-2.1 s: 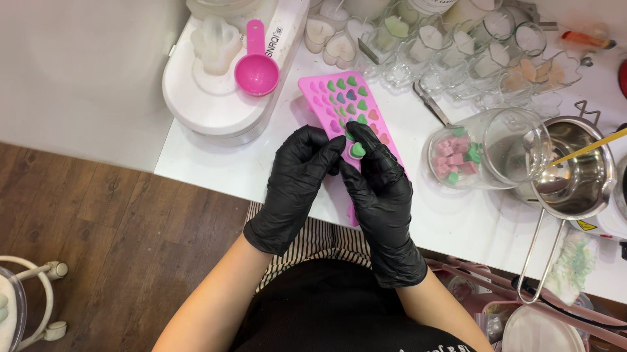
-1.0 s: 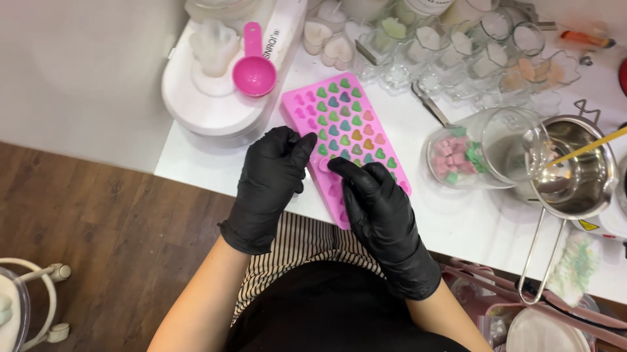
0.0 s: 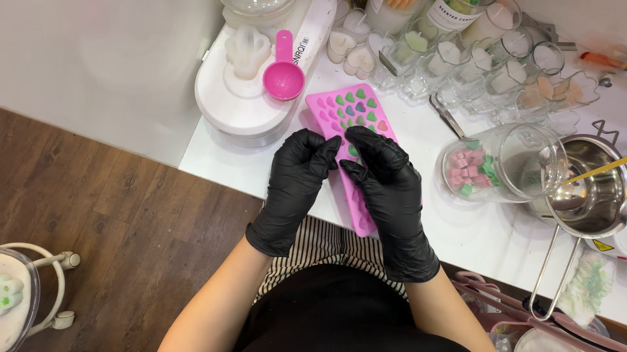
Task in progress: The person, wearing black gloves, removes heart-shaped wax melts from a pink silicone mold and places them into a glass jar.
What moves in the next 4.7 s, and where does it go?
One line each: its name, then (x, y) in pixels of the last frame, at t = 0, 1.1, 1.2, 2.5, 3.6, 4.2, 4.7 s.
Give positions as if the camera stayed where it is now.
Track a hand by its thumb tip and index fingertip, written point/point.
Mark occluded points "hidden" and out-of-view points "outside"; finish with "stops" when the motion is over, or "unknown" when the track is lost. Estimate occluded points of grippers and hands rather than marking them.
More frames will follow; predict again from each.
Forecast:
green wax heart: (342, 140) (342, 140) (342, 140) (366, 137) hidden hidden hidden
green wax heart: (344, 124) (344, 124) (344, 124) (344, 124) (344, 124) (344, 124) (382, 135)
left hand: (337, 146)/(327, 154) (333, 154)/(314, 137) (331, 144)/(319, 142) (335, 142)/(331, 139) (356, 130)/(351, 116) (347, 133)/(342, 133) (340, 144)/(338, 130)
right hand: (344, 171)/(356, 136) (514, 160)/(555, 137) (438, 179)/(444, 155) (352, 161)/(370, 119) (371, 160)/(380, 141) (359, 157)/(369, 134) (354, 154)/(379, 114)

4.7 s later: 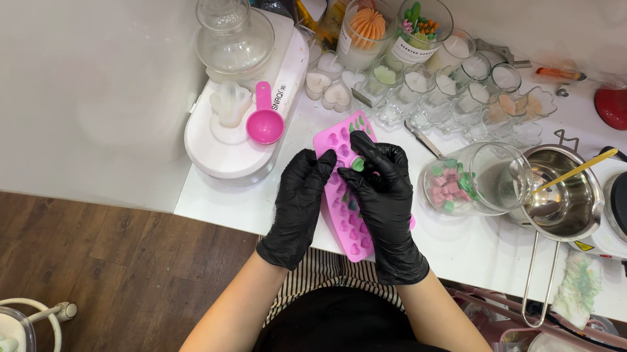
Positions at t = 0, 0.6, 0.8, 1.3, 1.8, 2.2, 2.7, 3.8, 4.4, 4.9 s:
pink silicone heart mold: (355, 186) (362, 189) (357, 187) (351, 190) (346, 196) (353, 197) (351, 199) (348, 197) (349, 202) (354, 198)
green wax heart: (359, 164) (487, 180) hidden hidden hidden hidden hidden hidden hidden hidden
green wax heart: (328, 141) (328, 141) (328, 141) (328, 141) (328, 141) (341, 164) (347, 167) hidden hidden hidden
green wax heart: (349, 134) (349, 134) (349, 134) (349, 134) (349, 134) hidden hidden hidden (347, 161) (373, 164)
left hand: (325, 169)/(323, 156) (326, 159)/(329, 137) (329, 154)/(336, 143) (320, 151)/(328, 140) (318, 156)/(319, 146) (323, 159)/(328, 146) (318, 155)/(329, 145) (319, 152)/(320, 143) (322, 157)/(327, 147) (318, 153)/(322, 150)
right hand: (339, 178)/(357, 141) (450, 174)/(478, 161) (480, 174)/(525, 145) (330, 199)/(332, 166) (340, 182)/(354, 152) (331, 178)/(348, 140) (336, 175)/(343, 147) (368, 181)/(381, 153) (334, 174)/(348, 139) (353, 172)/(366, 146)

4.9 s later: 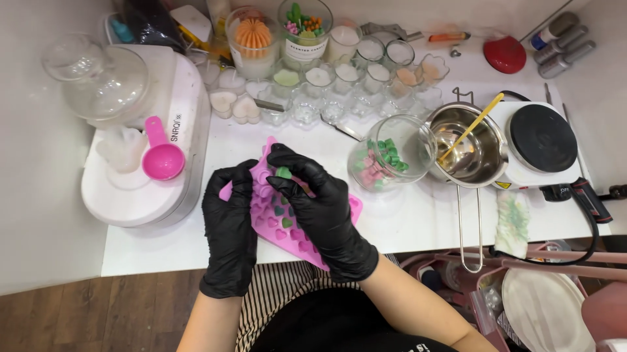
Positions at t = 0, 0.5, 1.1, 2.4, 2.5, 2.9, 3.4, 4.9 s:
pink silicone heart mold: (289, 208) (299, 206) (298, 208) (295, 219) (296, 218) (302, 216) stops
green wax heart: (283, 174) (409, 157) hidden hidden hidden hidden hidden hidden
green wax heart: hidden hidden hidden (257, 174) (262, 174) (273, 172) (269, 178) hidden
left hand: (243, 175)/(248, 171) (265, 186)/(252, 160) (253, 178)/(248, 168) (258, 175)/(255, 168) (259, 178)/(255, 170) (262, 179)/(261, 172) (257, 181)/(260, 176) (255, 176)/(255, 172)
right hand: (278, 185)/(279, 157) (404, 157)/(409, 128) (280, 215)/(268, 190) (265, 188)/(263, 154) (269, 188)/(266, 152) (273, 183)/(269, 154) (270, 188)/(267, 159) (274, 196)/(273, 156)

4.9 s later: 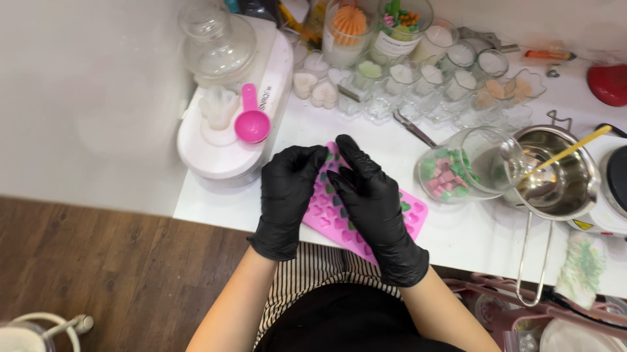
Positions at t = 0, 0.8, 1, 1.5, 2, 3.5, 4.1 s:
green wax heart: hidden (343, 163) (344, 159) (470, 144) hidden hidden hidden
green wax heart: hidden hidden hidden hidden (338, 156) (347, 166) (472, 155)
left hand: (322, 156)/(321, 152) (319, 161)/(325, 153) (320, 157)/(325, 152) (327, 156)/(319, 137) (326, 157)/(325, 150) (330, 155)/(339, 150) (339, 158)/(332, 145)
right hand: (335, 179)/(345, 139) (335, 175)/(347, 140) (337, 173)/(347, 140) (452, 153)/(474, 136) (421, 174)/(429, 153) (334, 178)/(351, 148) (451, 164)/(474, 146)

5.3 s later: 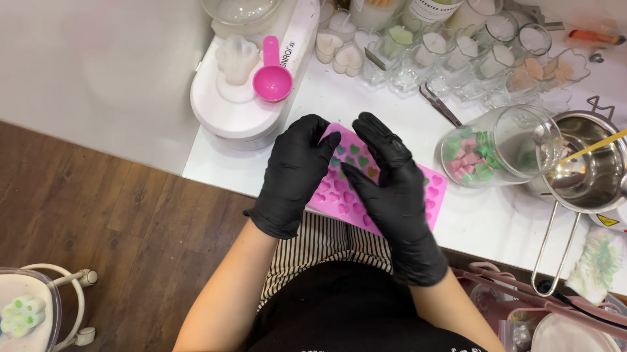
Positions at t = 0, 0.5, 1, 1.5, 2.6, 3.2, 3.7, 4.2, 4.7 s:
pink silicone heart mold: (372, 183) (368, 182) (371, 176) (368, 174) (371, 172) (375, 179) (400, 181) (394, 180) (373, 172)
dark blue wax heart: (340, 150) (353, 147) (341, 148) (326, 154) hidden hidden hidden hidden hidden
left hand: (337, 137)/(327, 135) (337, 134)/(339, 136) (332, 125)/(336, 127) (323, 127)/(334, 118) (324, 135)/(319, 130) (333, 143)/(327, 128) (285, 123)/(307, 96) (315, 126)/(342, 120) (341, 146)/(340, 138)
right hand: (348, 168)/(362, 126) (344, 165)/(361, 127) (348, 150)/(361, 119) (329, 164)/(335, 147) (351, 168)/(343, 142) (359, 159)/(353, 141) (447, 174)/(434, 158) (441, 168)/(421, 155) (354, 162)/(359, 134)

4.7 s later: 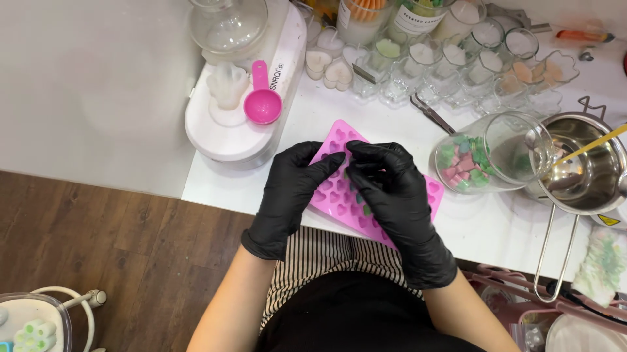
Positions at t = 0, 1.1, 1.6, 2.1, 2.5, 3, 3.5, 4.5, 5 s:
green wax heart: (338, 178) (338, 178) (338, 178) (338, 178) (360, 184) (378, 176) (520, 144) hidden hidden
green wax heart: hidden hidden (338, 162) (338, 162) (338, 162) (338, 162) (338, 162) (363, 163) hidden
left hand: (337, 161)/(336, 152) (329, 154)/(330, 143) (324, 158)/(318, 139) (330, 174)/(325, 155) (339, 171)/(348, 158) (343, 173)/(353, 155) (342, 178)/(337, 160) (343, 177)/(344, 156) (349, 182)/(349, 157)
right hand: (351, 176)/(355, 149) (429, 156)/(453, 139) (488, 154)/(524, 129) (345, 190)/(349, 163) (343, 197)/(357, 161) (374, 183)/(376, 164) (509, 153)/(530, 125) (351, 181)/(368, 143) (374, 166)/(373, 147)

